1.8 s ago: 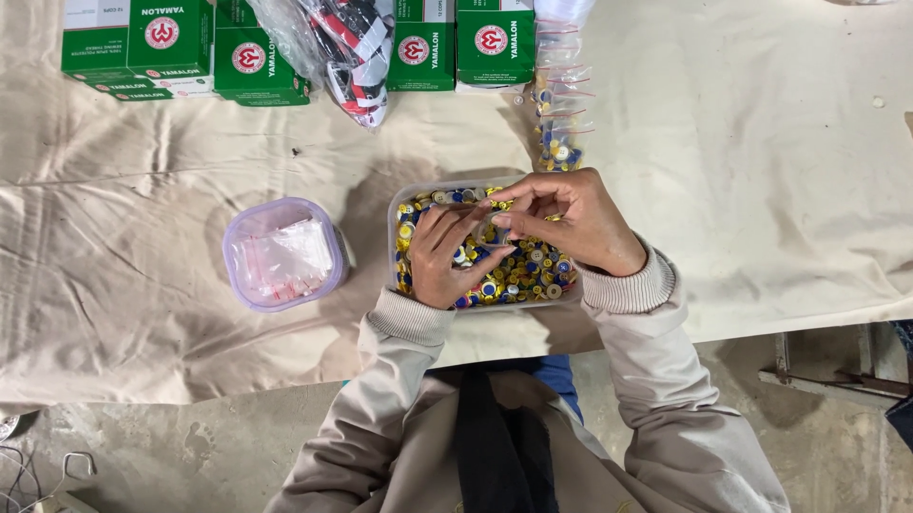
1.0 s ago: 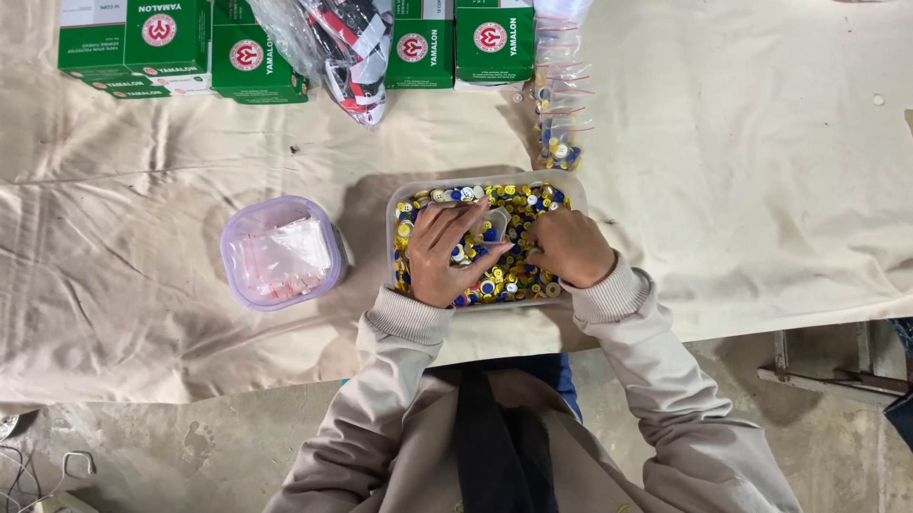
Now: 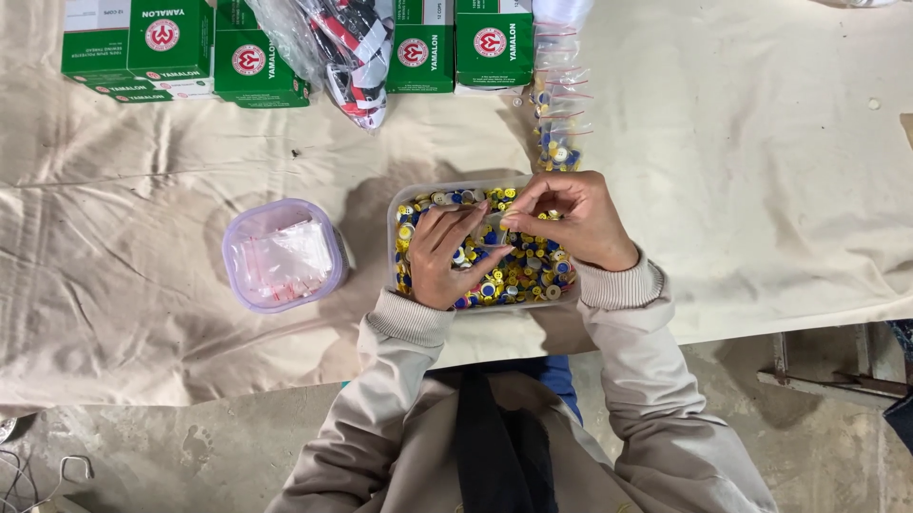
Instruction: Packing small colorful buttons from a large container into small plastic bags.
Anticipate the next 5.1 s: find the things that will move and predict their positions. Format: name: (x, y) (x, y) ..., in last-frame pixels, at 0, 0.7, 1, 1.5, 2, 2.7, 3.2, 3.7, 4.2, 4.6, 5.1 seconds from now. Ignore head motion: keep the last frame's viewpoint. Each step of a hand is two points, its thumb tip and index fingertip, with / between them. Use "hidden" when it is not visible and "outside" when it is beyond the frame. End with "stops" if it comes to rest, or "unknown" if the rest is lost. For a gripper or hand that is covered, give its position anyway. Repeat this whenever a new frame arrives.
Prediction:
pinch of white buttons: hidden hidden hidden hidden (531, 210) (508, 226) (500, 227) (495, 222) (490, 230) stops
right hand: (505, 223)/(509, 210) (514, 213)/(510, 199) (534, 258)/(529, 253) (526, 255)/(525, 250) (538, 214)/(533, 195) (508, 227)/(507, 216) (496, 228)/(499, 218) (502, 224)/(496, 215) (531, 203)/(518, 195) (512, 244)/(510, 240) (528, 227)/(526, 211)

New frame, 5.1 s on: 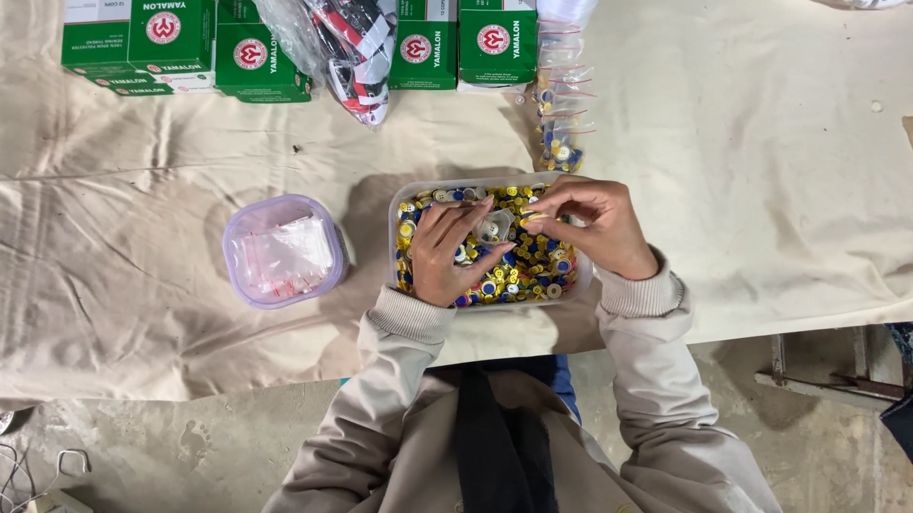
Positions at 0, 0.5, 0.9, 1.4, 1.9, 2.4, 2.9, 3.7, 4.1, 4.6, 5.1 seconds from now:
small clear zip bag: (495, 227) (494, 226) (492, 227) (490, 232) (498, 251) (519, 255) (560, 219) (586, 161) (585, 167) stops
pinch of yellow and blue buttons: (531, 219) (511, 222) (509, 222) (494, 227) hidden hidden hidden hidden hidden hidden hidden
left hand: (509, 238)/(492, 200) (508, 237)/(491, 198) (507, 238)/(492, 200) (498, 236)/(489, 199) (512, 252)/(482, 185) (515, 231)/(523, 206) (533, 178)/(541, 158) (265, 272)/(254, 256) (257, 258)/(244, 262) (256, 266)/(244, 265) (281, 294)/(248, 280)
right hand: (530, 225)/(529, 209) (512, 224)/(506, 210) (512, 226)/(505, 208) (491, 246)/(502, 204) (503, 236)/(506, 232) (524, 212)/(530, 208) (538, 210)/(536, 187) (582, 169)/(581, 168) (579, 175)/(580, 173) (576, 189)/(582, 173) (588, 191)/(599, 170)

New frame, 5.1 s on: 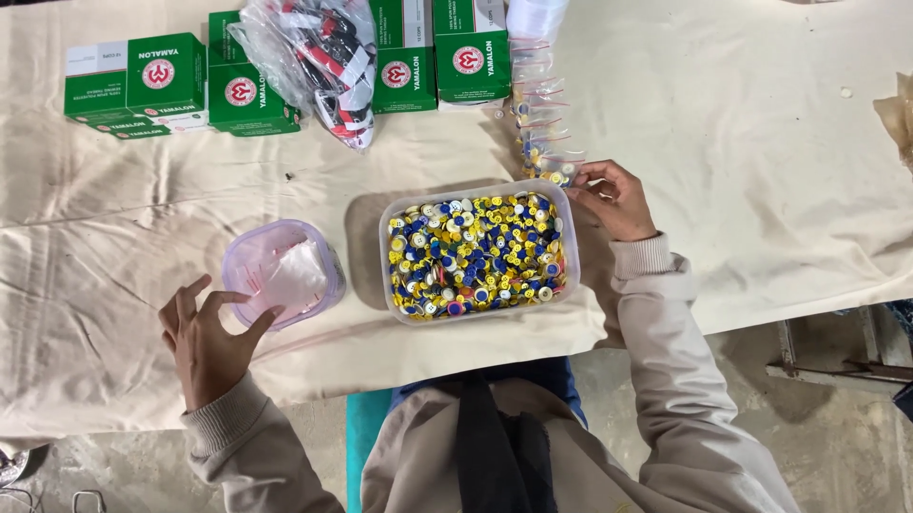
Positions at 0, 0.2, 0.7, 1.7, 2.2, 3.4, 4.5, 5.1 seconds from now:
small clear zip bag: (281, 286) (278, 290) (486, 281) (454, 258) (461, 248) (484, 246) (463, 249) (463, 253)
small blue and white button: hidden hidden hidden hidden hidden hidden (509, 233) (467, 252)
left hand: (278, 314)/(246, 302) (257, 305)/(237, 303) (467, 289)/(461, 268) (488, 280)/(488, 281) (480, 270)/(475, 286) (497, 248)/(489, 229) (479, 257)/(454, 228) (483, 259)/(462, 230)
right hand: (568, 193)/(577, 173) (586, 192)/(599, 171) (480, 289)/(483, 237) (470, 290)/(475, 285) (504, 260)/(496, 276) (489, 253)/(498, 233) (512, 235)/(508, 228) (473, 252)/(464, 245)

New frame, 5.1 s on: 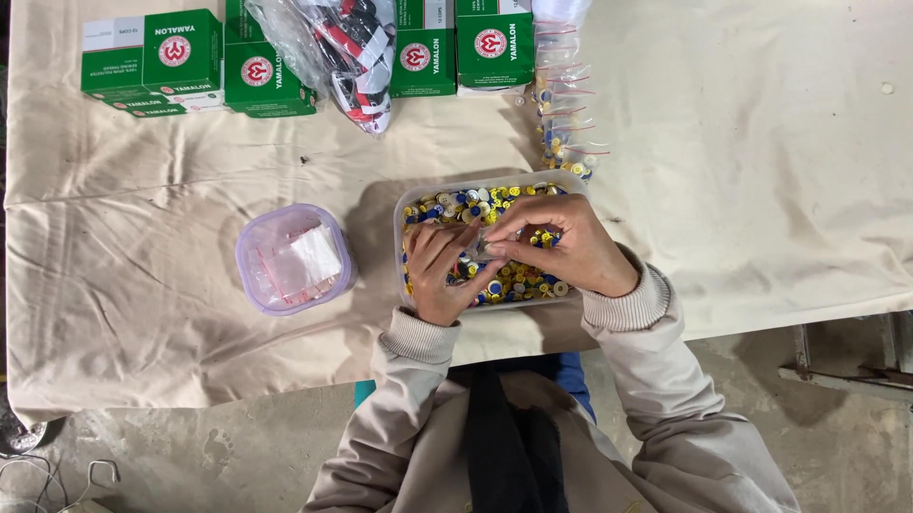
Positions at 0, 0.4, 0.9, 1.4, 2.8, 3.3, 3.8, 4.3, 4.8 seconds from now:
pinch of blue and yellow buttons: hidden hidden hidden hidden hidden (516, 229) (506, 235) (502, 238) (494, 243)
right hand: (493, 245)/(484, 238) (514, 216)/(507, 198) (507, 249)/(505, 244) (522, 238)/(522, 226) (504, 247)/(504, 246) (513, 236)/(511, 226) (500, 238)/(502, 225) (498, 240)/(494, 227) (492, 245)/(489, 236)

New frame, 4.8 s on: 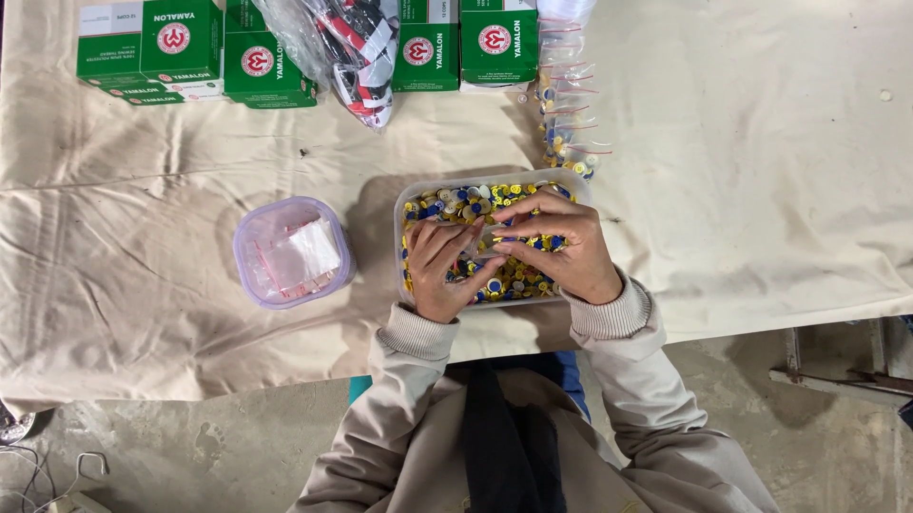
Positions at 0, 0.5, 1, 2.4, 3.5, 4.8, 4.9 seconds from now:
pinch of blue and yellow buttons: hidden hidden hidden hidden (528, 234) (506, 236) (508, 233)
right hand: (496, 240)/(493, 231) (492, 244)/(491, 218) (505, 269)/(513, 261) (519, 225)/(514, 220) (525, 238)/(525, 225) (499, 238)/(502, 231) (500, 238)/(504, 228)

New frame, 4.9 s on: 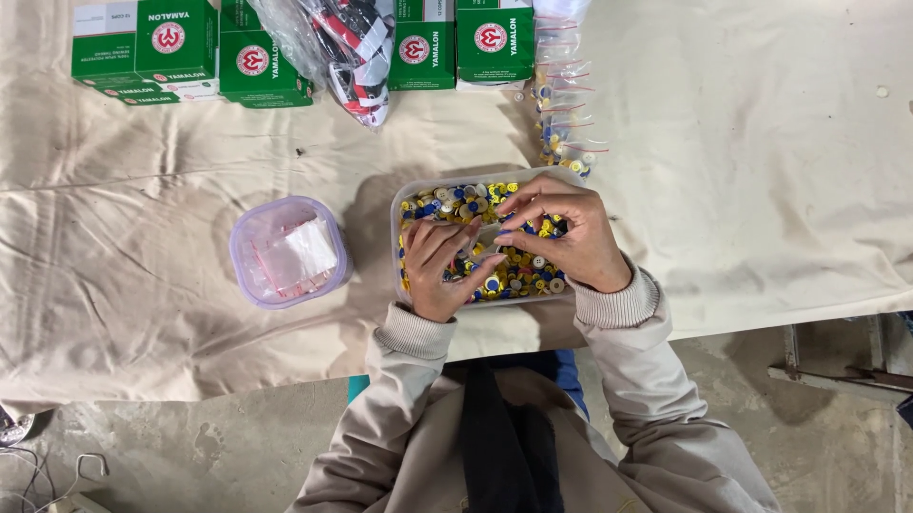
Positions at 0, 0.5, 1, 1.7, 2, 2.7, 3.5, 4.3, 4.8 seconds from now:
right hand: (496, 235)/(500, 226) (519, 241)/(516, 234) (512, 243)/(509, 235) (505, 243)/(496, 227) (508, 245)/(496, 229) (493, 233)/(487, 222) (489, 244)/(480, 217) (506, 252)/(504, 247) (529, 236)/(525, 226)

